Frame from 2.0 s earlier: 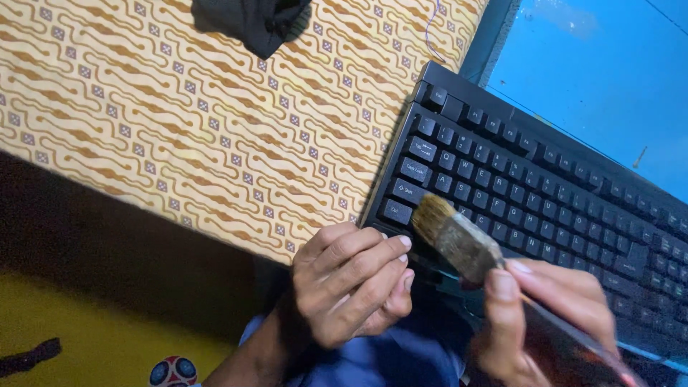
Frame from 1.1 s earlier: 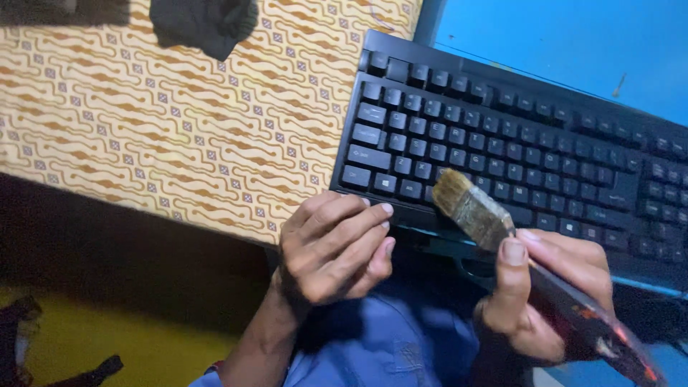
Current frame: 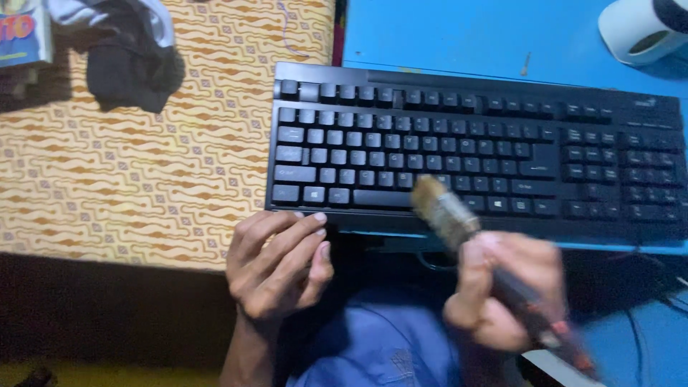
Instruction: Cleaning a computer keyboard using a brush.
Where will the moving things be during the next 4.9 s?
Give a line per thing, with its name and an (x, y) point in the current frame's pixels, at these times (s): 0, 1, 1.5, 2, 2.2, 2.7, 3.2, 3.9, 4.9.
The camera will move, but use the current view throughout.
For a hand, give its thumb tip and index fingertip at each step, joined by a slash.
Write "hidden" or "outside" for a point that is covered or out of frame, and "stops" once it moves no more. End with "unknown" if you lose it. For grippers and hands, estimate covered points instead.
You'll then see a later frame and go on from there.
paintbrush with dark paint-stained handle: (497, 273) (602, 282) (613, 289) (626, 290) (627, 286) (606, 257) (609, 248) (564, 222) (497, 219)
right hand: (472, 245)/(485, 248) (579, 258)/(599, 263) (594, 263)/(608, 268) (617, 264)/(632, 268) (622, 261)/(635, 266) (600, 229)/(618, 228) (594, 222)/(605, 228) (546, 195)/(561, 199) (469, 197)/(478, 199)

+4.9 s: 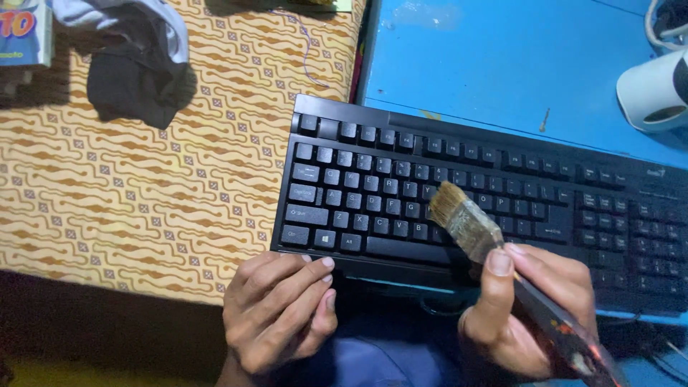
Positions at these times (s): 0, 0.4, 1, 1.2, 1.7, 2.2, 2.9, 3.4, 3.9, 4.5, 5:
paintbrush with dark paint-stained handle: (520, 284) (513, 277) (504, 253) (529, 255) (588, 266) (631, 276) (646, 285) (685, 275) outside outside outside
left hand: (327, 280)/(327, 274) (326, 282)/(325, 276) (324, 285)/(325, 277) (325, 286)/(324, 278) (323, 282)/(323, 276) (320, 282)/(322, 276) (320, 281)/(325, 278) (319, 285)/(323, 281) (318, 287)/(322, 282) (321, 287)/(327, 281) (309, 278)/(315, 276)
right hand: (492, 255)/(502, 259) (482, 257)/(488, 256) (484, 222)/(494, 227) (505, 226)/(519, 223) (562, 239)/(570, 241) (608, 238)/(619, 245) (629, 248)/(632, 255) (661, 239)/(668, 246) outside/(687, 284) outside outside

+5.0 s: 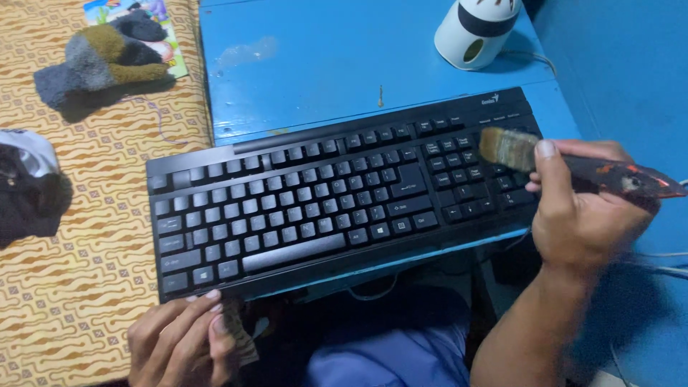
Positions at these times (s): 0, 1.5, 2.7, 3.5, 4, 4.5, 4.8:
paintbrush with dark paint-stained handle: (575, 169) (563, 147) (544, 142) (558, 153) (554, 173) (534, 196) (534, 208)
left hand: (215, 310)/(215, 307) (283, 299)/(282, 291) (296, 302)/(290, 298) (437, 238)/(430, 197) (425, 237)/(415, 199) (387, 249)/(373, 210) (362, 249)/(348, 216)
right hand: (548, 142)/(554, 152) (543, 119)/(558, 117) (515, 120)/(526, 122) (528, 128)/(540, 128) (528, 153)/(538, 154) (518, 180)/(527, 178) (513, 193)/(524, 189)

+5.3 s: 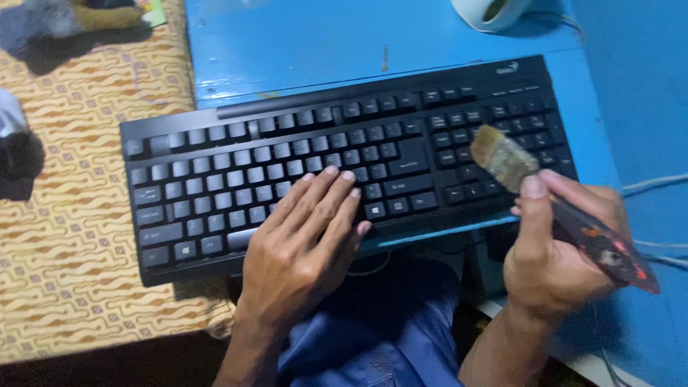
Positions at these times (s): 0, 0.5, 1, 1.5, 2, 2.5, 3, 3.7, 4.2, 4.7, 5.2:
paintbrush with dark paint-stained handle: (559, 209) (602, 225) (600, 219) (548, 235) (503, 247) (458, 266) (420, 278) (368, 298) (355, 290) (354, 286) (332, 296)
left hand: (363, 221)/(356, 194) (427, 229)/(430, 199) (423, 228)/(432, 200) (403, 233)/(402, 207) (370, 238)/(364, 210) (316, 246)/(307, 221) (290, 257)/(279, 240) (262, 270)/(248, 254) (256, 269)/(237, 251) stops
right hand: (534, 182)/(546, 183) (571, 192)/(588, 191) (572, 187)/(589, 188) (518, 201)/(527, 205) (479, 218)/(489, 220) (431, 241)/(449, 240) (380, 257)/(407, 246) (342, 286)/(353, 266) (330, 278)/(343, 263) (331, 267)/(339, 259) (310, 272)/(318, 264)

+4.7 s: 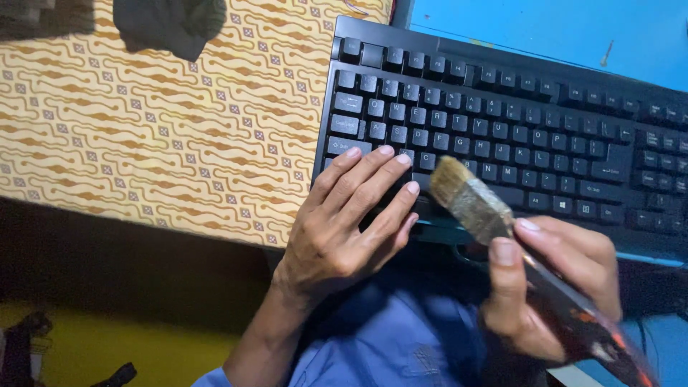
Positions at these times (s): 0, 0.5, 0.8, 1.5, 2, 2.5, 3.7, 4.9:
paintbrush with dark paint-stained handle: (534, 269) (513, 270) (517, 271) (523, 272) (536, 272) (532, 276) (548, 277) (577, 288)
left hand: (408, 212)/(413, 184) (407, 214)/(413, 185) (408, 213)/(414, 184) (419, 220)/(423, 183) (420, 220)/(425, 184) (420, 221)/(425, 185) (443, 226)/(450, 189) (464, 235)/(474, 194)
right hand: (500, 240)/(525, 236) (480, 237)/(508, 233) (486, 236)/(511, 237) (496, 242)/(516, 241) (510, 245)/(527, 240) (504, 240)/(522, 244) (524, 239)/(546, 242) (546, 255)/(566, 260)

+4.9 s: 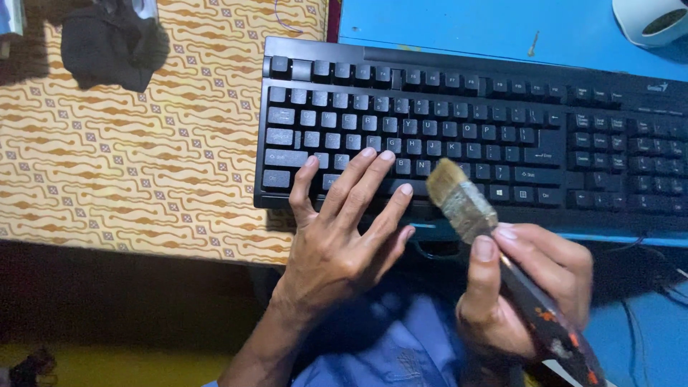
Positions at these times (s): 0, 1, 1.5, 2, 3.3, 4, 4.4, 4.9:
paintbrush with dark paint-stained handle: (509, 270) (542, 277) (587, 288) (593, 291) (570, 255) (577, 253) (549, 249) (608, 268)
left hand: (409, 230)/(407, 190) (453, 239)/(457, 195) (460, 242)/(466, 198) (486, 243)/(496, 198) (481, 239)/(476, 179) (477, 238)/(474, 179) (462, 232)/(451, 174) (466, 235)/(453, 178)
right hand: (480, 241)/(497, 244) (520, 243)/(533, 250) (565, 254)/(576, 259) (568, 253)/(579, 259) (539, 217)/(560, 222) (552, 218)/(560, 227) (521, 213)/(534, 219) (584, 231)/(597, 233)

